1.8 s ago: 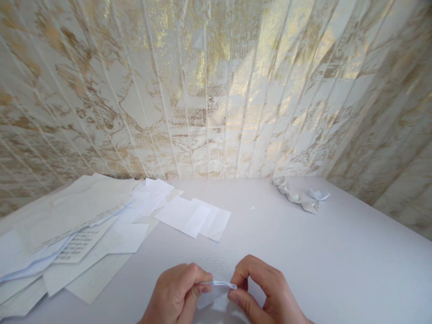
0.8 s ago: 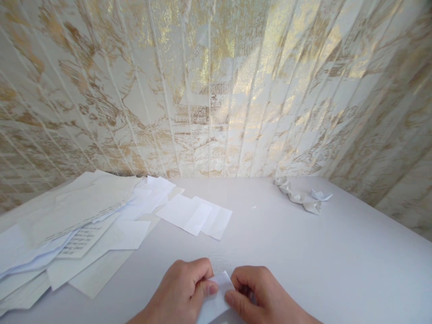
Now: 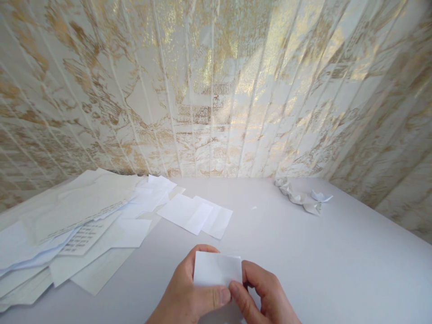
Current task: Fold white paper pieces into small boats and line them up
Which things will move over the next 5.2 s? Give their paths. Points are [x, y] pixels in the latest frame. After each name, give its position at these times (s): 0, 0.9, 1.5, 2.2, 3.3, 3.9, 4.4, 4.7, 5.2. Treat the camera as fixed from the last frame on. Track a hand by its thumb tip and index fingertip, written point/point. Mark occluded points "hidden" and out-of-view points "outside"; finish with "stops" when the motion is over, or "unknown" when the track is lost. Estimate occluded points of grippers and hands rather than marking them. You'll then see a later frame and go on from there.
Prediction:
small white folded paper: [218, 271] [227, 268] [224, 276] [231, 271] [228, 283] [228, 273] [220, 280] [215, 276] [215, 274]
left hand: [229, 293]/[215, 260] [223, 280]/[205, 255] [225, 270]/[218, 280] [231, 287]/[225, 284] [230, 303]/[225, 303] [219, 282]/[208, 289] [211, 290]/[213, 267] [203, 286]/[213, 267] [202, 284]/[214, 262]
right hand: [231, 281]/[240, 299] [240, 276]/[246, 295] [241, 290]/[237, 298] [232, 281]/[234, 296] [223, 309]/outside [228, 292]/[224, 303] [233, 295]/[235, 301] [230, 280]/[228, 260] [233, 278]/[231, 261]

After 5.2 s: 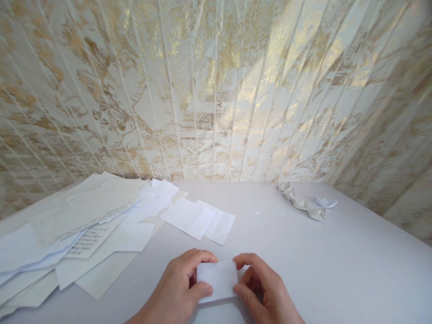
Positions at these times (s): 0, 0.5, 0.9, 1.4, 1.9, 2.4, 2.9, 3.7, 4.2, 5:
small white folded paper: [217, 281] [217, 277] [217, 275] [227, 275] [221, 278] [217, 276] stops
left hand: [205, 290]/[217, 268] [207, 286]/[215, 265] [208, 284]/[214, 262] [206, 280]/[222, 284] [200, 310]/[209, 310] [204, 298]/[203, 312] [205, 289]/[205, 304] [205, 287]/[207, 300] [206, 286]/[208, 300] [209, 272]/[206, 283]
right hand: [236, 285]/[234, 267] [239, 283]/[234, 264] [242, 285]/[233, 266] [244, 293]/[233, 297] [237, 293]/[224, 297] [229, 296]/[225, 302] [232, 291]/[232, 297] [236, 287]/[232, 294] [235, 286]/[233, 290] [232, 287]/[233, 296]

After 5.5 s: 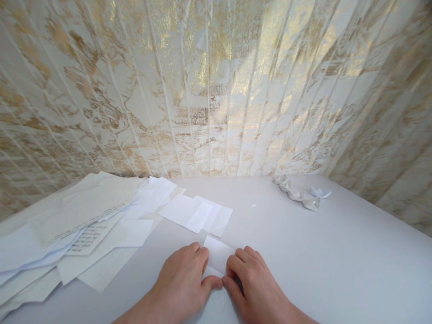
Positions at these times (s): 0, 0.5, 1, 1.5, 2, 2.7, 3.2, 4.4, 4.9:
small white folded paper: [216, 265] [216, 265] [215, 267] [219, 273] [224, 275] [217, 272] [218, 270] stops
left hand: [214, 276]/[203, 276] [215, 281]/[204, 277] [198, 289]/[202, 266] [203, 261]/[211, 277] [211, 279]/[217, 287] [206, 282]/[206, 295] [208, 281]/[207, 294] [209, 277]/[210, 289] [206, 282]/[208, 275]
right hand: [227, 275]/[229, 283] [228, 276]/[229, 283] [234, 280]/[227, 247] [238, 280]/[225, 281] [233, 274]/[232, 284] [231, 293]/[228, 296] [231, 287]/[230, 293] [234, 286]/[231, 289] [236, 288]/[224, 284]

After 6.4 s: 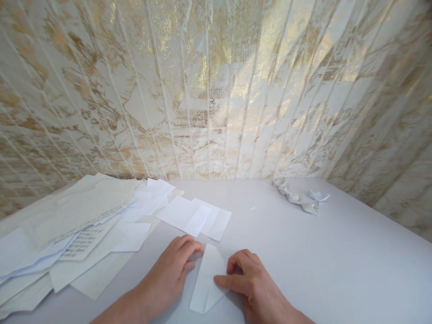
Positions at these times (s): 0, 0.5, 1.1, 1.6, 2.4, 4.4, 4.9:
small white folded paper: [209, 279] [212, 284] [218, 278] [219, 274] [219, 274] [232, 275] [229, 272]
left hand: [191, 264]/[205, 260] [203, 265]/[216, 271] [209, 268]/[209, 271] [214, 281]/[215, 286] [200, 274]/[198, 288] [207, 295]/[229, 276] [213, 298]/[229, 278]
right hand: [233, 292]/[215, 289] [229, 288]/[225, 293] [214, 307]/[222, 273] [227, 284]/[220, 272] [241, 283]/[238, 296] [246, 273]/[244, 282] [247, 274]/[237, 274]

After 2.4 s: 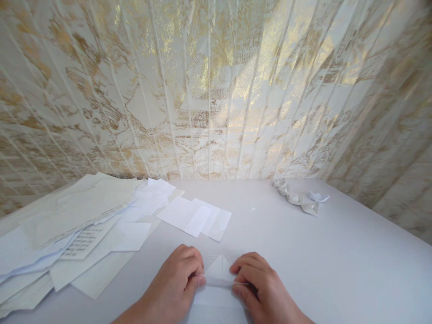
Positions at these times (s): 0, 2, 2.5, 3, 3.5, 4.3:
small white folded paper: [219, 274] [232, 275] [229, 272] [223, 274] stops
left hand: [200, 274]/[198, 288] [206, 296]/[229, 277] [212, 298]/[229, 278] [189, 290]/[212, 273] [178, 291]/[200, 269] [201, 283]/[215, 261]
right hand: [241, 284]/[238, 296] [246, 273]/[244, 282] [247, 274]/[237, 275] [238, 280]/[239, 297] [234, 281]/[231, 291] [241, 283]/[237, 285]

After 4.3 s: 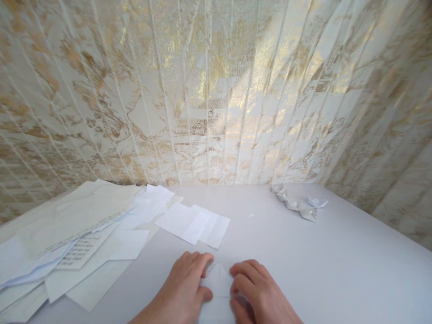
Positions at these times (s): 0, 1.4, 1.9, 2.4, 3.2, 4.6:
small white folded paper: [219, 282] [226, 274] [231, 278] [233, 285] [216, 277] [214, 276]
left hand: [198, 293]/[212, 269] [226, 278]/[221, 260] [219, 269]/[221, 277] [227, 294]/[216, 298] [203, 291]/[207, 301] [194, 272]/[196, 286]
right hand: [239, 293]/[234, 295] [233, 289]/[225, 283] [230, 284]/[222, 284] unknown

